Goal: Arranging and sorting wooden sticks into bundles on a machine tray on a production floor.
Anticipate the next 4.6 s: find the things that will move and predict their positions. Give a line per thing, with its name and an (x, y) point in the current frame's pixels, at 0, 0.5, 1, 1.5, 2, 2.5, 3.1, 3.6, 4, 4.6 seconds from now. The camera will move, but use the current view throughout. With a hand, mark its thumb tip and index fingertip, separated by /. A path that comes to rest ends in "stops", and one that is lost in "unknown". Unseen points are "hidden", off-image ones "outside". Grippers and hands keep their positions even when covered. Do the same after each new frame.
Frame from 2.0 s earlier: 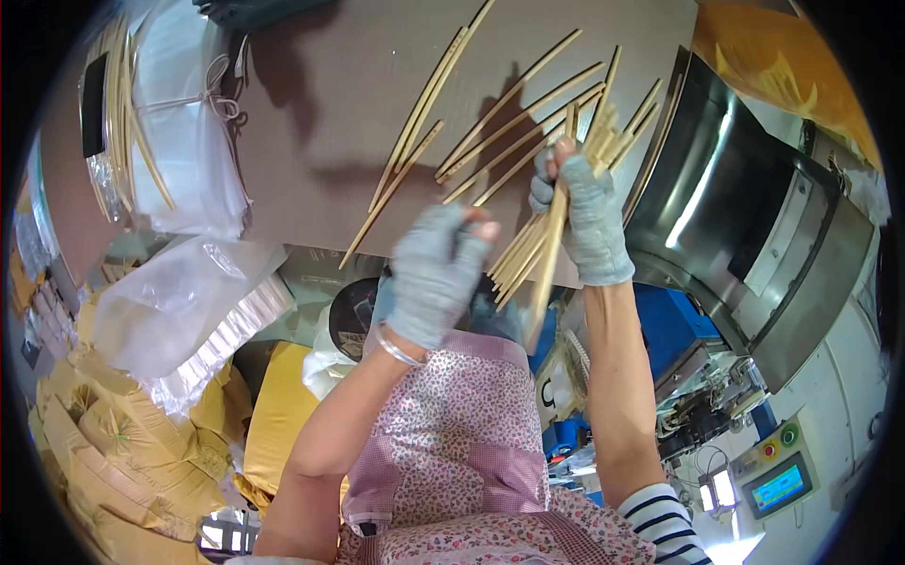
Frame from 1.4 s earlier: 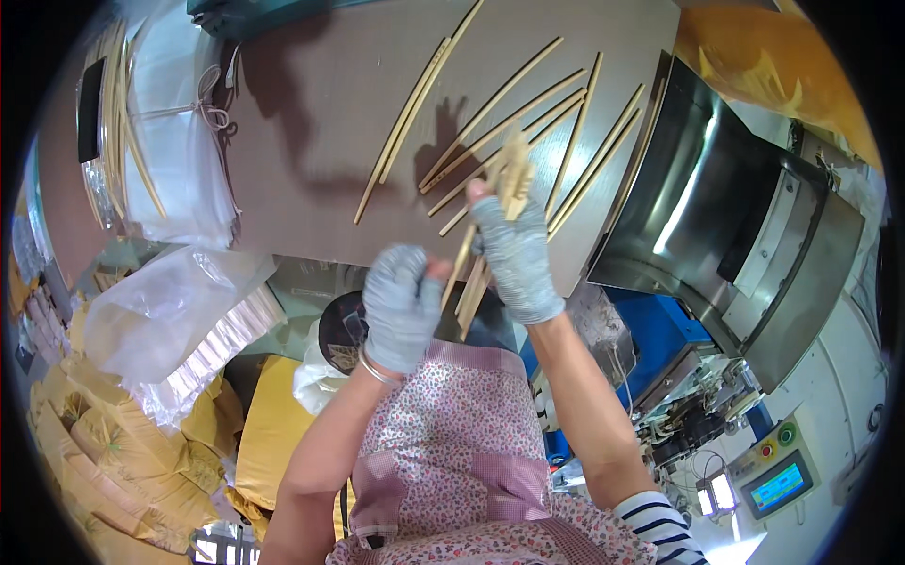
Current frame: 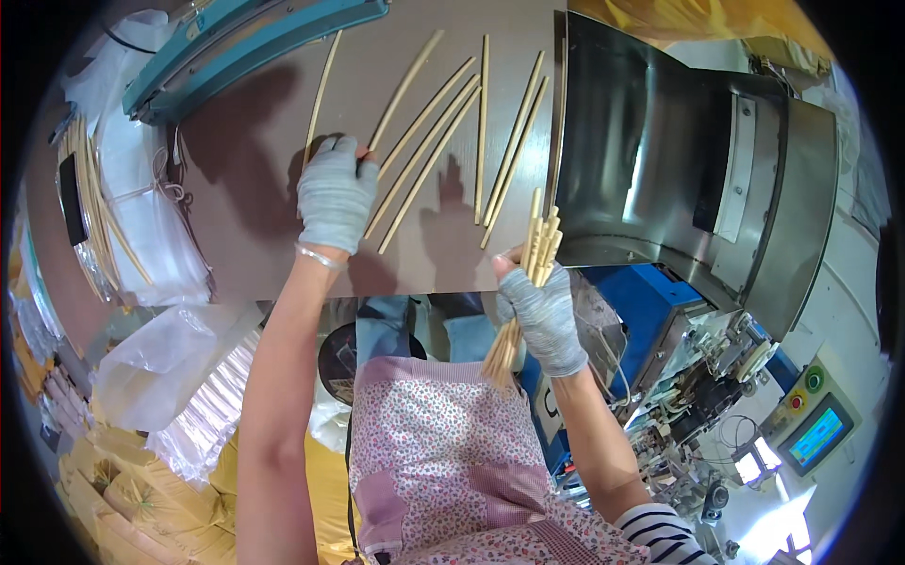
bundle of wooden sticks: (526, 282) (496, 287) (462, 318) (525, 343) (538, 271) (450, 210) (473, 215) (482, 201) (476, 195) (438, 200)
wooden stick: (400, 93) (418, 190) (480, 209) hidden hidden hidden hidden hidden hidden hidden
wooden stick: (320, 99) (320, 99) (320, 99) (320, 99) (320, 99) (320, 99) (320, 99) (320, 99) (313, 99) (286, 131)
small bunch of wooden sticks: (467, 145) (467, 145) (467, 145) (467, 145) (435, 144) (399, 152) (414, 143) (442, 140) (416, 134) (389, 147)
left hand: (369, 158)/(357, 155) (404, 213)/(418, 216) (429, 265)/(440, 266) (509, 221)/(472, 182) (407, 197)/(383, 184) (351, 189)/(295, 147) (343, 160)/(337, 152) (373, 168)/(367, 158) (363, 175)/(353, 167) (301, 227)/(295, 214)
right hand: (501, 260)/(504, 266) (456, 295)/(457, 258) (423, 309)/(426, 294) (502, 347)/(507, 331) (519, 283)/(497, 234) (403, 220)/(377, 191) (441, 220)/(432, 178) (447, 196)/(438, 164) (446, 183)/(443, 150) (402, 211)/(375, 183)

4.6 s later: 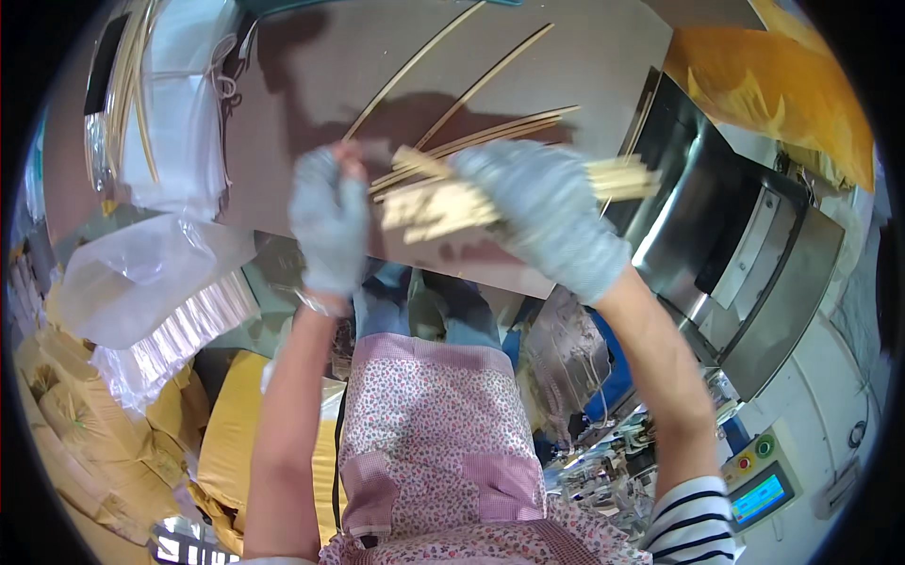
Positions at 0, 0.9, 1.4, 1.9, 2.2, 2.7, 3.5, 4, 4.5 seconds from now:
bundle of wooden sticks: (516, 194) (504, 155) (506, 146) (444, 132) (396, 123) (605, 122) (487, 135) (465, 123) (453, 136)
wooden stick: (404, 69) (419, 84) (425, 81) hidden hidden hidden hidden hidden hidden
left hand: (363, 172)/(360, 157) (373, 145)/(356, 122) (360, 147)/(349, 129) (335, 154)/(341, 134) (306, 170)/(294, 154) (451, 158)/(421, 103) (464, 164)/(447, 103) (421, 127)/(403, 80) (439, 112)/(367, 57)
right hand: (477, 192)/(462, 155) (483, 147)/(452, 105) (471, 141)/(454, 114) (405, 133)/(388, 110) (402, 122)/(403, 100) (559, 88)/(635, 48) (476, 131)/(514, 127) (535, 142)/(562, 129) (557, 136)/(553, 131)

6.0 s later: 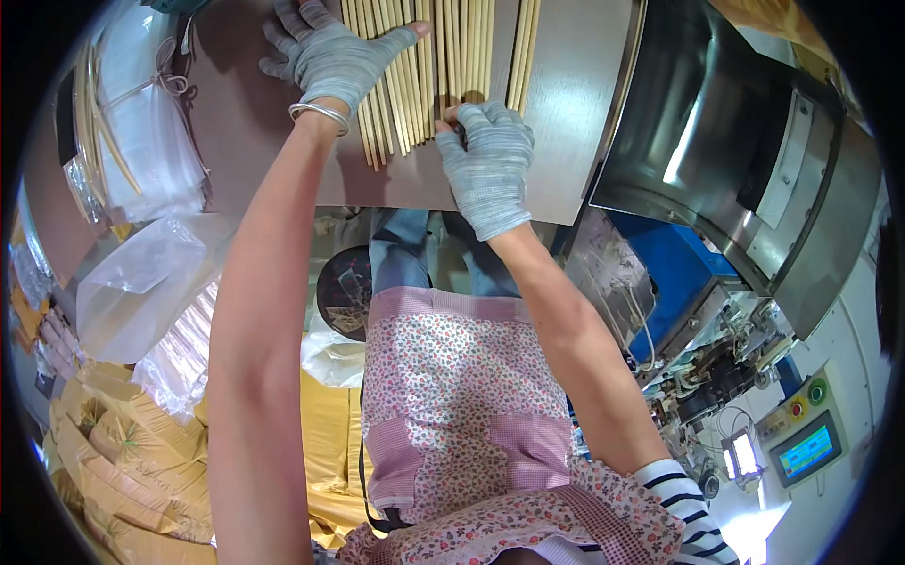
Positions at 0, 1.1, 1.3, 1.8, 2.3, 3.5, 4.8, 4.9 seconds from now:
wooden stick: hidden (443, 59) (457, 21) hidden hidden hidden hidden hidden
left hand: (413, 34)/(306, 1) (433, 33)/outside (425, 24)/(329, 6) (393, 40)/(315, 20) (392, 12)/(328, 2) (393, 22)/(303, 6) (368, 19)/(319, 9) (376, 19)/(324, 3)
right hand: (459, 128)/(466, 118) (438, 127)/(459, 121) (447, 127)/(467, 127) unknown

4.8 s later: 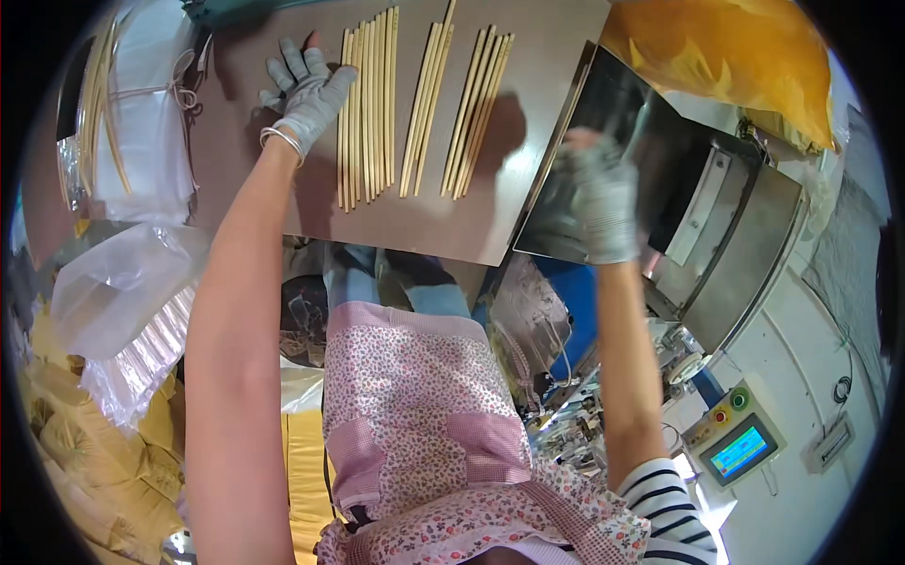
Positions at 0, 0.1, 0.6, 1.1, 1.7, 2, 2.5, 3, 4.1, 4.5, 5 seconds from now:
wooden stick: hidden hidden hidden hidden hidden hidden (381, 72) (553, 122) hidden hidden hidden
left hand: (357, 67)/(314, 45) (363, 67)/(320, 40) (355, 75)/(306, 39) (367, 74)/(317, 38) (378, 73)/(331, 26) (371, 79)/(323, 31) (367, 85)/(328, 35) (375, 72)/(333, 35) (361, 70)/(320, 43) (329, 80)/(317, 37) (331, 88)/(325, 49)
right hand: (588, 143)/(583, 133) (537, 171)/(537, 160) (503, 128)/(510, 114) (402, 147)/(414, 136) (427, 141)/(443, 149) (379, 143)/(395, 131) (373, 134)/(381, 124) (520, 169)/(516, 168) (528, 187)/(528, 176) (526, 127)/(543, 112) (388, 93)/(447, 55)

